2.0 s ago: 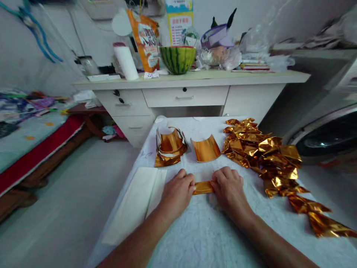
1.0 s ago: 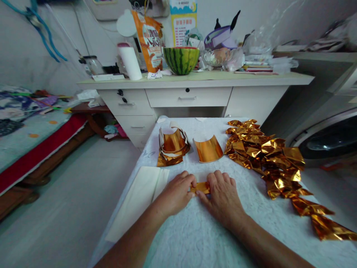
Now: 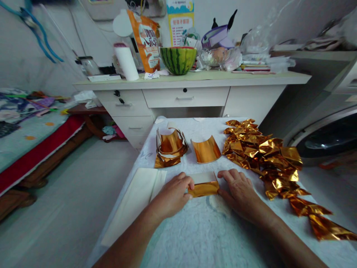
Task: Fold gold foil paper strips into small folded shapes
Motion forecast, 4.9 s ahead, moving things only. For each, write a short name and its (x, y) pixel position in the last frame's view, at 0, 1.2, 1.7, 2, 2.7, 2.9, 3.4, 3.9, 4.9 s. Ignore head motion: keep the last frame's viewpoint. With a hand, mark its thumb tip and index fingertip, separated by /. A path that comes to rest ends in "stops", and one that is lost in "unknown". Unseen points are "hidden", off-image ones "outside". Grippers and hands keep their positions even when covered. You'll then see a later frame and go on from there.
left hand: (188, 196)/(192, 192) (196, 189)/(201, 191) (196, 184)/(199, 185) (189, 181)/(196, 183) (198, 195)/(202, 189) (199, 197)/(202, 189) (202, 197)/(204, 199) (200, 200)/(203, 201) (202, 196)/(203, 199)
right hand: (222, 188)/(218, 178) (217, 189)/(211, 188) (221, 188)/(217, 190) (216, 194)/(210, 196) (210, 197)/(208, 202) (210, 199)/(207, 203) (211, 199)/(206, 198) (213, 201)/(214, 204) (212, 194)/(214, 201)

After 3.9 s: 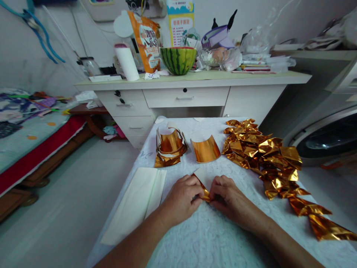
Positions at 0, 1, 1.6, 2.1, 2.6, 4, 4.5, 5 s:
left hand: (200, 199)/(202, 200) (202, 195)/(202, 198) (202, 193)/(202, 198) (202, 194)/(202, 198) (200, 194)/(201, 194) (196, 195)/(200, 194) (198, 195)/(195, 166) (196, 189)/(197, 164)
right hand: (212, 200)/(213, 203) (211, 193)/(213, 200) (212, 193)/(213, 200) (211, 193)/(213, 200) (211, 193)/(210, 196) (219, 196)/(209, 174) (209, 196)/(214, 181) (212, 195)/(212, 183)

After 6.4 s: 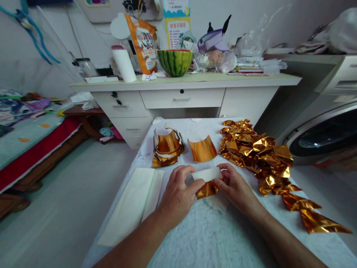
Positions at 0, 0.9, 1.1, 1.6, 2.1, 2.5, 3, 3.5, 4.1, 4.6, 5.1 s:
gold foil paper strip with white backing: (206, 183) (208, 186) (208, 191) (203, 195) (203, 195) (201, 193) (202, 189) (200, 188) stops
left hand: (191, 186)/(203, 182) (205, 203)/(209, 202) (204, 203)/(207, 201) (194, 202)/(203, 201) (196, 199)/(197, 201) (197, 198)/(196, 201) (194, 196)/(195, 198) (193, 195)/(193, 197) (193, 192)/(192, 196) stops
right hand: (213, 179)/(216, 171) (216, 182)/(215, 174) (216, 184)/(215, 189) (212, 198)/(206, 200) (205, 199)/(202, 201) (205, 200)/(202, 202) (202, 197)/(204, 203) (203, 196)/(203, 202) (203, 193)/(204, 200) stops

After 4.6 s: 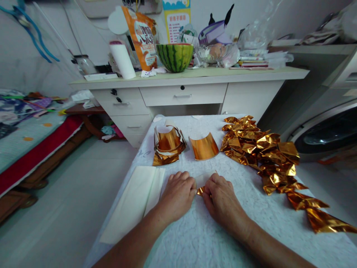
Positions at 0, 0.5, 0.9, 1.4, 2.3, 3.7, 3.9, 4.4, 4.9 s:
gold foil paper strip with white backing: (201, 188) (201, 188) (200, 189) (200, 188) (202, 189) (207, 187) (207, 187) (208, 186) (203, 178)
left hand: (195, 189)/(194, 193) (195, 189)/(194, 193) (194, 189)/(193, 191) (193, 189)/(193, 190) (192, 189)/(193, 189) (197, 191)/(194, 184) (200, 193)/(197, 177) (200, 196)/(199, 182) (204, 189)/(199, 168)
right hand: (206, 192)/(206, 197) (206, 192)/(205, 196) (207, 190)/(202, 194) (200, 191)/(202, 191) (211, 195)/(196, 181) (219, 181)/(216, 174) (219, 181)/(218, 174) (218, 184)/(220, 181) (212, 177)/(212, 183)

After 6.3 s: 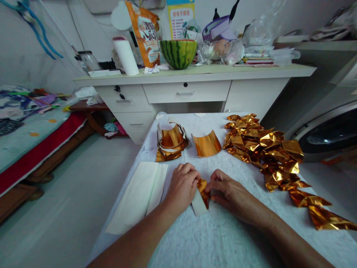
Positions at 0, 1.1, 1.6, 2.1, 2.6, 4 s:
left hand: (195, 180)/(201, 182) (204, 204)/(203, 187) (202, 204)/(203, 187) (207, 207)/(204, 187) stops
right hand: (216, 196)/(207, 196) (212, 198)/(210, 203) (213, 197)/(210, 200) (212, 198)/(209, 199) stops

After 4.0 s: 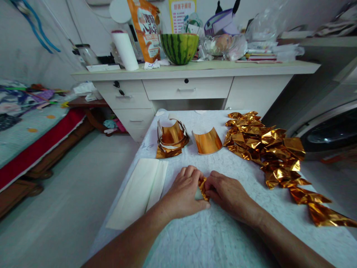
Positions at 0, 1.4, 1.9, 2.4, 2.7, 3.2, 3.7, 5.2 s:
left hand: (208, 205)/(204, 185) (206, 201)/(204, 183) (205, 200)/(203, 183) (198, 193)/(203, 183) (198, 193)/(203, 183) (199, 193)/(203, 183) (198, 193)/(204, 183) (188, 172)/(193, 172)
right hand: (211, 191)/(209, 193) (213, 186)/(209, 178) (211, 190)/(210, 179) (209, 197)/(208, 178) (203, 205)/(208, 179) (210, 189)/(209, 176) (216, 182)/(211, 174) (210, 201)/(204, 197)

